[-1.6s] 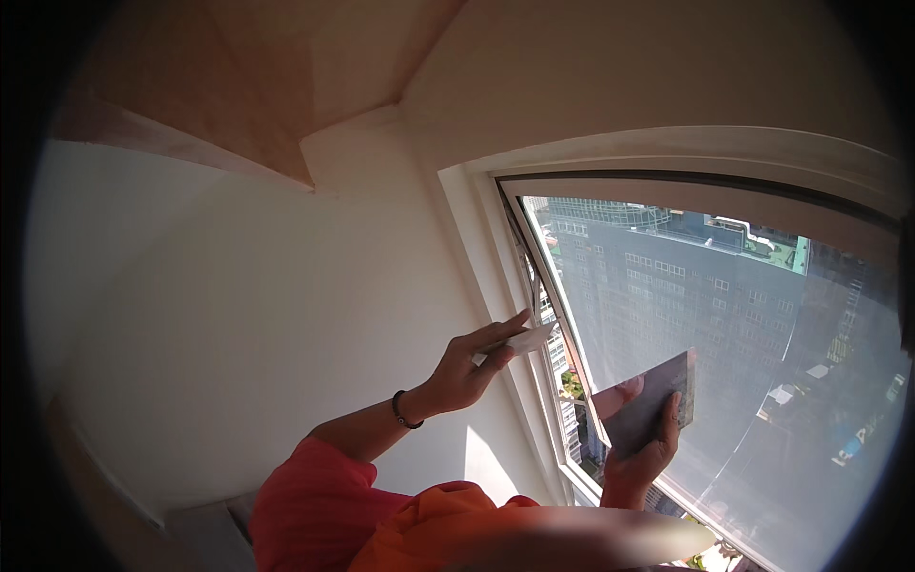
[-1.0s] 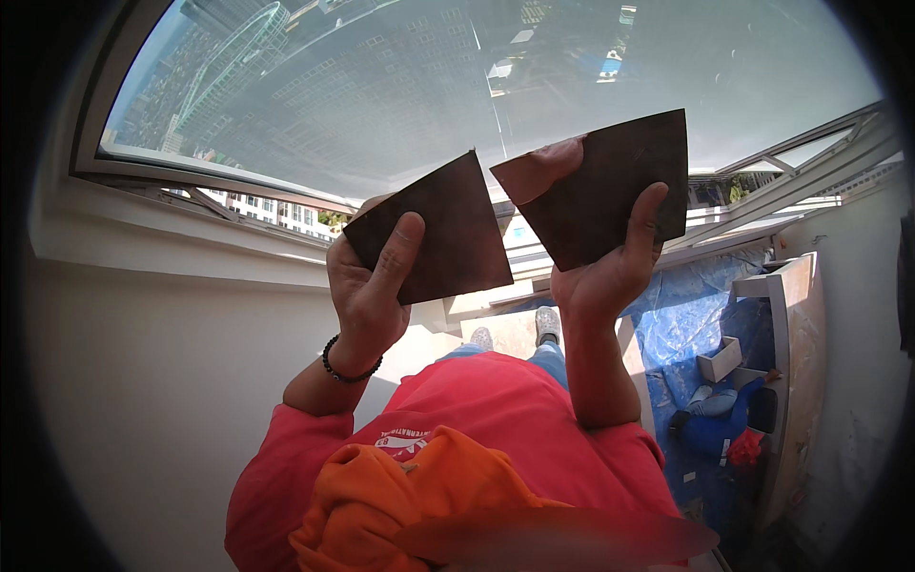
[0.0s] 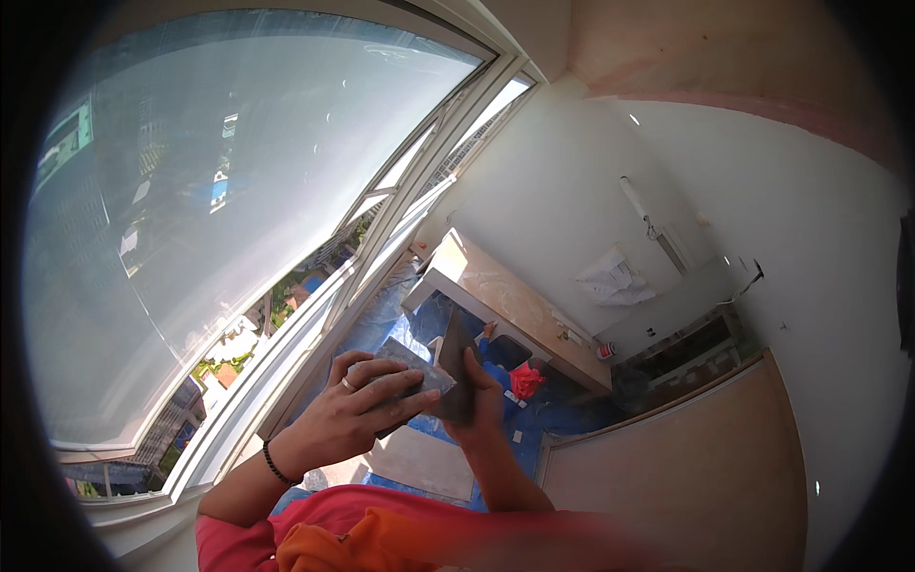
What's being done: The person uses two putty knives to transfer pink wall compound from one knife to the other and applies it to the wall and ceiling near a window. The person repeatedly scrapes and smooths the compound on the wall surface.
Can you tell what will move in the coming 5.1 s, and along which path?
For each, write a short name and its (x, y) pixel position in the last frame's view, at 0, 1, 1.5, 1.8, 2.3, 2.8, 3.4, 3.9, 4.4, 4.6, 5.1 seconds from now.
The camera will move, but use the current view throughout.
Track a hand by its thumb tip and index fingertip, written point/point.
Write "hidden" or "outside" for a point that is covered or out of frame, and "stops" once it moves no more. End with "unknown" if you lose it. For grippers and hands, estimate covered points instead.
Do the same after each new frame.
small dark metal putty knife: (415, 375) (481, 138) (744, 31) (779, 55) (735, 50) (716, 44) (692, 39) (725, 38) hidden hidden (804, 12)
wide dark metal putty knife: (456, 365) (552, 372) (614, 448) (614, 453) (607, 465) (604, 480) (597, 480) (609, 493) (607, 496) stops
left hand: (389, 418)/(425, 399) (460, 156)/(452, 106) (731, 23)/(730, 37) (745, 40)/(739, 37) (709, 38)/(710, 35) unknown
right hand: (474, 350)/(447, 344) (585, 370)/(580, 361) (647, 448)/(637, 436) (647, 455)/(639, 445) (640, 470)/(632, 463) (637, 488)/(633, 468) (628, 484)/(623, 469) (642, 499)/(635, 483) (643, 505)/(638, 476) (643, 512)/(640, 482) (640, 507)/(637, 485)

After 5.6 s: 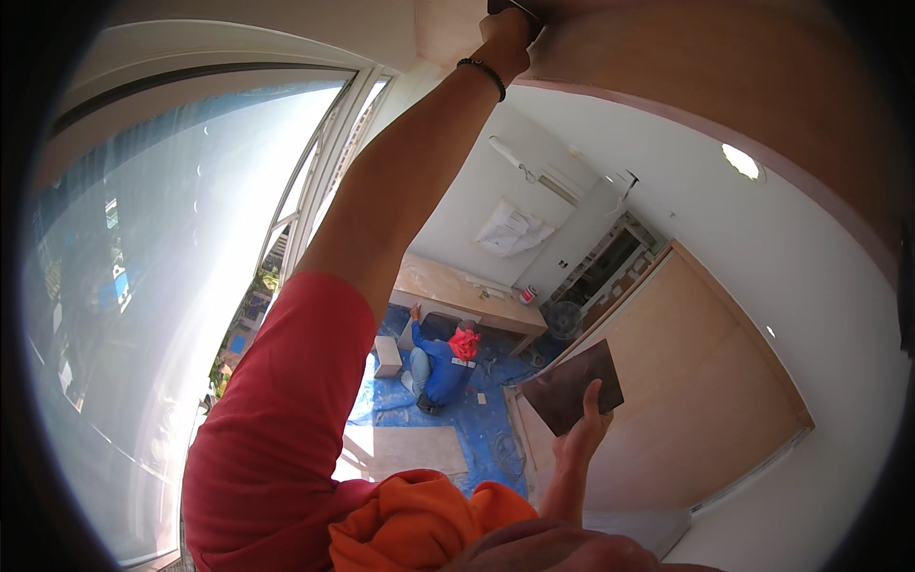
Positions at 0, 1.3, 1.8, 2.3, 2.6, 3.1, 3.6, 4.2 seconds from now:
small dark metal putty knife: (520, 16) hidden (419, 265) (433, 353) (384, 307) (402, 321) (416, 318) (417, 310)
wide dark metal putty knife: (573, 386) (556, 377) (508, 342) (496, 315) (514, 318) (511, 325) (490, 339) (521, 331)
left hand: (517, 25)/(518, 24) (687, 30)/(697, 15) (422, 286)/(409, 250) (430, 371)/(448, 348) (372, 319)/(380, 298) (392, 332)/(386, 306) (406, 346)/(388, 312) (417, 318)/(404, 294)
right hand: (598, 378)/(593, 376) (583, 370)/(574, 358) (533, 325)/(511, 314) (508, 305)/(481, 296) (547, 307)/(525, 287) (536, 313)/(512, 291) (517, 326)/(494, 308) (538, 326)/(542, 299)

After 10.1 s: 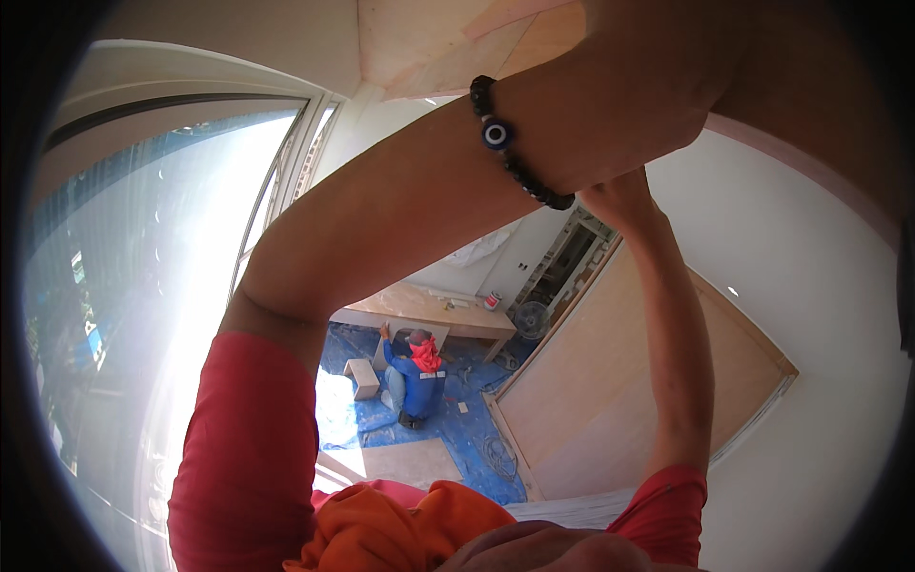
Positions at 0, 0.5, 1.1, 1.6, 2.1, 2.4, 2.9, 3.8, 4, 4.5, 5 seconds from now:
small dark metal putty knife: hidden outside (354, 185) (406, 254) outside hidden hidden (498, 5) (484, 14) (441, 40) hidden
wide dark metal putty knife: hidden (557, 136) (480, 268) (501, 250) (590, 268) (607, 280) (609, 281) (577, 273) (575, 274) (583, 280) (588, 278)
left hand: (659, 36)/(663, 24) outside (319, 205)/(325, 165) (404, 261)/(403, 239) unknown
right hand: (559, 145)/(558, 126) (552, 142)/(541, 123) (518, 260)/(491, 231) (536, 239)/(510, 224) (614, 259)/(603, 245) (628, 274)/(618, 262) (629, 272)/(619, 264) (593, 265)/(590, 261) (590, 267)/(588, 263) (598, 274)/(596, 271) (605, 271)/(606, 265)

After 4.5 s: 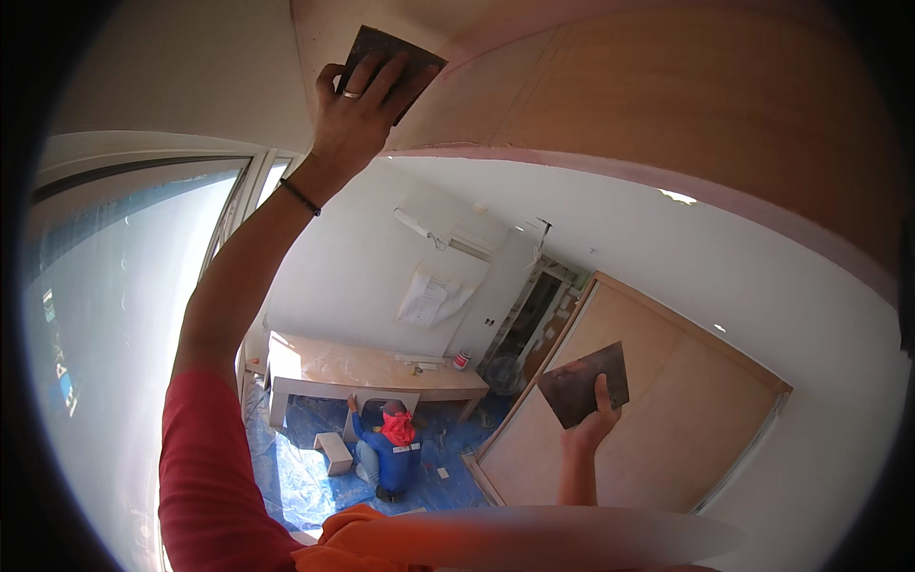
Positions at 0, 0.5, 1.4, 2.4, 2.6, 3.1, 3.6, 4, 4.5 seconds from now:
small dark metal putty knife: (389, 74) hidden hidden outside outside hidden hidden hidden outside
wide dark metal putty knife: (585, 383) (596, 388) (607, 396) (583, 384) (586, 383) (587, 385) (590, 383) (576, 381) (562, 378)
right hand: (604, 376)/(600, 368) (617, 380)/(616, 367) (629, 391)/(628, 378) (602, 376)/(601, 364) (604, 376)/(605, 364) (607, 380)/(606, 368) (610, 379)/(610, 367) (593, 375)/(595, 362) (580, 370)/(581, 360)

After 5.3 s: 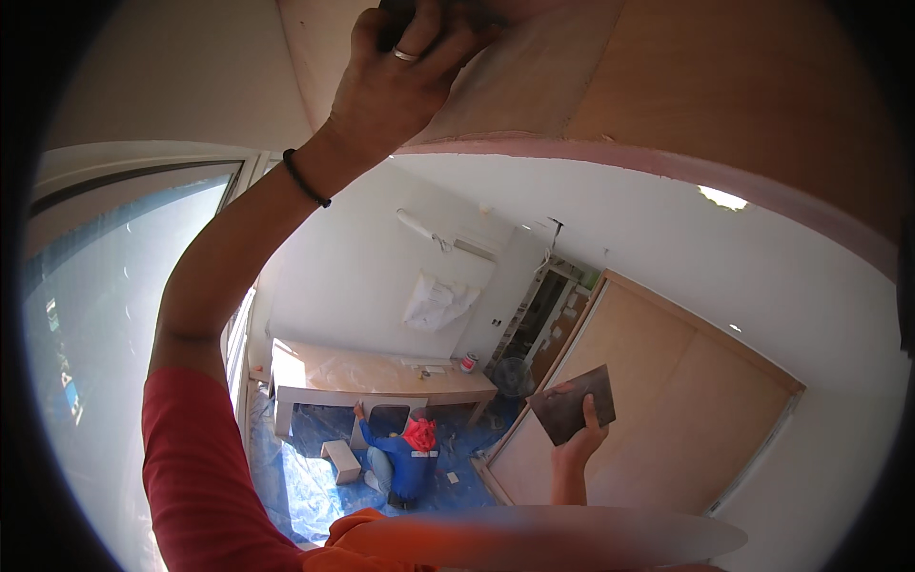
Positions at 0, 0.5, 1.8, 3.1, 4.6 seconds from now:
small dark metal putty knife: (426, 21) (403, 58) (426, 479) (458, 501) (420, 504)
wide dark metal putty knife: (573, 403) (583, 414) (476, 471) (517, 476) (458, 488)
left hand: (443, 69)/(493, 25) (404, 88)/(448, 61) (426, 473)/(422, 464) (461, 522)/(477, 498) (425, 487)/(433, 496)
right hand: (589, 395)/(590, 387) (601, 403)/(602, 398) (492, 456)/(484, 446) (535, 477)/(515, 461) (453, 496)/(461, 471)

